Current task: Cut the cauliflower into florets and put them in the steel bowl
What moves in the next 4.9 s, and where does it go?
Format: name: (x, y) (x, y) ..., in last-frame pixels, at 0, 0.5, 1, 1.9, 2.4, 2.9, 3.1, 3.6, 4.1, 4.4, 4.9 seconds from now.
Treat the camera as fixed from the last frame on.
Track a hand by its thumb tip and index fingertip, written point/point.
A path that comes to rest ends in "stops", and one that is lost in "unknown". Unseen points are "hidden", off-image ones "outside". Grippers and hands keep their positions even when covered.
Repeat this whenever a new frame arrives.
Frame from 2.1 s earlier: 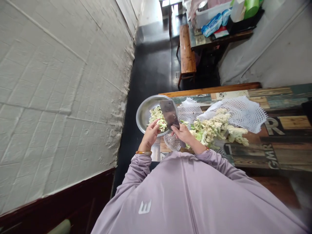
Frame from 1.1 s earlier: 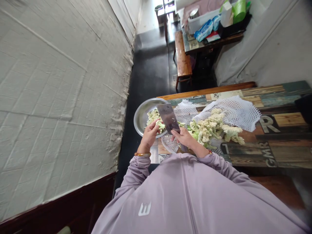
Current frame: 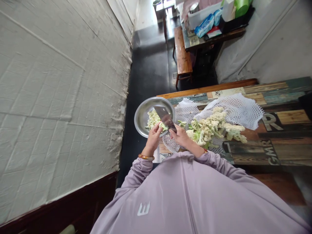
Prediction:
steel cleaver: (166, 119) (158, 123) (169, 116) (213, 112) (207, 118) (200, 121) (197, 123) (197, 122) (190, 124) (187, 127) (181, 134)
cauliflower piece: hidden hidden hidden (185, 139) (186, 137) (187, 136) (188, 135) (181, 134) (184, 131) (183, 132) (182, 136)
left hand: (164, 127)/(164, 121) (162, 131)/(162, 127) (158, 131)/(158, 125) (182, 136)/(181, 135) (184, 136)/(181, 139) (184, 134)/(181, 130) (186, 136)/(184, 136) (181, 130)/(181, 132) (189, 135)/(188, 131) (189, 136)/(188, 133) (188, 137)/(185, 136)
right hand: (170, 130)/(171, 133) (165, 133)/(162, 133) (169, 127)/(170, 130) (206, 122)/(203, 122) (203, 128)/(202, 130) unknown

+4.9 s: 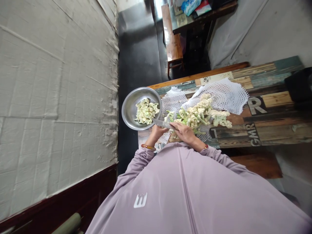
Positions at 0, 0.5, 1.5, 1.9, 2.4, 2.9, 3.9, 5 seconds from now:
steel cleaver: (164, 124) (165, 125) (176, 109) (176, 108) (166, 111) (156, 113) (147, 114) (144, 113)
cauliflower piece: (165, 127) (164, 125) (168, 122) (165, 121) (155, 117) (150, 117) (142, 119) (143, 120)
left hand: (170, 127)/(168, 126) (168, 129)/(163, 130) (168, 126)/(165, 115) (165, 124)/(165, 119) (156, 120)/(154, 114) (151, 119)/(149, 113) (143, 121)/(143, 115) (144, 120)/(146, 115)
right hand: (175, 129)/(169, 124) (174, 129)/(169, 125) (170, 122)/(171, 121) (170, 121)/(170, 120) (168, 122)/(170, 128) (160, 124)/(162, 131) (150, 125)/(151, 128) (148, 122)/(149, 124)

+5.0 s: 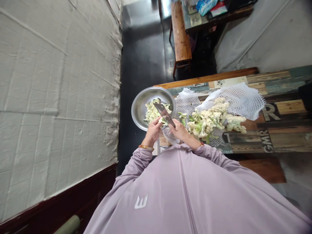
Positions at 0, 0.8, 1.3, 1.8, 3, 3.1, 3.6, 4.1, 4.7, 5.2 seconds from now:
steel cleaver: (164, 114) (167, 104) (167, 107) (168, 114) (219, 107) (218, 110) (220, 111) (222, 112) (197, 118) (191, 126)
cauliflower piece: (162, 121) (153, 123) (156, 121) (160, 121) hidden hidden hidden hidden hidden hidden
cauliflower piece: hidden hidden hidden hidden (190, 129) (190, 129) (190, 129) (194, 125) (196, 128) (191, 131)
left hand: (164, 121)/(164, 116) (153, 123)/(155, 119) (156, 122)/(156, 117) (161, 118)/(162, 116) (183, 128)/(183, 126) (186, 131)/(187, 129) (185, 128)/(186, 125) (192, 127)/(191, 123) (193, 127)/(192, 123) (195, 133)/(192, 132)
right hand: (168, 124)/(169, 126) (168, 114)/(168, 117) (167, 117)/(168, 120) (171, 125)/(173, 131) (212, 117)/(207, 119) (212, 118)/(208, 121) (217, 121)/(210, 122) (219, 122)/(213, 123) (201, 128)/(198, 131) (202, 134)/(195, 127)

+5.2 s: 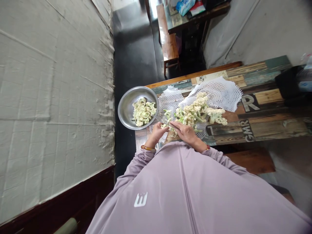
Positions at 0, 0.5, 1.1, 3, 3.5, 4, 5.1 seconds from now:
steel cleaver: (166, 122) (163, 126) (179, 116) (172, 110) (174, 109) (169, 111) (171, 113)
cauliflower piece: (165, 126) (165, 125) (166, 123) (161, 125) (164, 123) (163, 123) (156, 123)
left hand: (170, 128)/(168, 127) (170, 128)/(168, 125) (168, 127)/(168, 119) (162, 130)/(162, 126) (160, 126)/(162, 121) (161, 127)/(163, 121) (158, 126)/(156, 117)
right hand: (175, 128)/(170, 122) (175, 131)/(169, 125) (178, 125)/(179, 129) (171, 121)/(171, 124) (173, 120)/(172, 122) (169, 122)/(168, 124) (173, 123)/(176, 127)

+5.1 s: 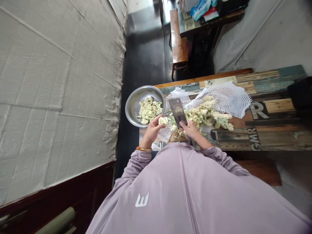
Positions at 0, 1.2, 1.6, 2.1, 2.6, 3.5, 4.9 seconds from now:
steel cleaver: (178, 113) (172, 116) (170, 117) (169, 118) (170, 118) hidden (175, 107)
cauliflower piece: (163, 121) (166, 121) (166, 122) (169, 124) (170, 124) (169, 125) (148, 113)
left hand: (165, 124)/(163, 115) (167, 123)/(168, 116) (168, 124)/(169, 119) (171, 124)/(172, 122) (172, 124)/(174, 121) (173, 129)/(171, 124) (147, 110)/(147, 110)
right hand: (179, 122)/(181, 127) (176, 127)/(176, 129) (175, 128)/(172, 127) (175, 127)/(171, 124) (175, 127)/(170, 122) (173, 130)/(168, 127) (174, 117)/(173, 118)

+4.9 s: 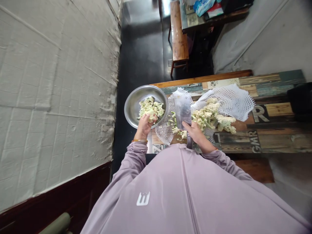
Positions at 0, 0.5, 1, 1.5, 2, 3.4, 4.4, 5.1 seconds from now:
steel cleaver: (183, 112) (208, 110) (220, 113) (224, 117) (204, 116) (196, 117) (176, 131) (195, 119)
cauliflower piece: hidden hidden (191, 116) (193, 118) (183, 122) (181, 124) hidden (185, 125)
left hand: (151, 113)/(151, 113) (163, 123)/(162, 123) (188, 114)/(189, 114) (195, 111)/(192, 113) (179, 115)/(180, 115) (183, 128)/(184, 125) (185, 127)/(182, 121) (187, 130)/(187, 121)
right hand: (182, 122)/(181, 123) (204, 116)/(202, 116) (215, 117)/(212, 119) (219, 122)/(214, 125) (202, 124)/(198, 124) (196, 128)/(192, 129) (189, 135)/(183, 129) (197, 129)/(194, 132)

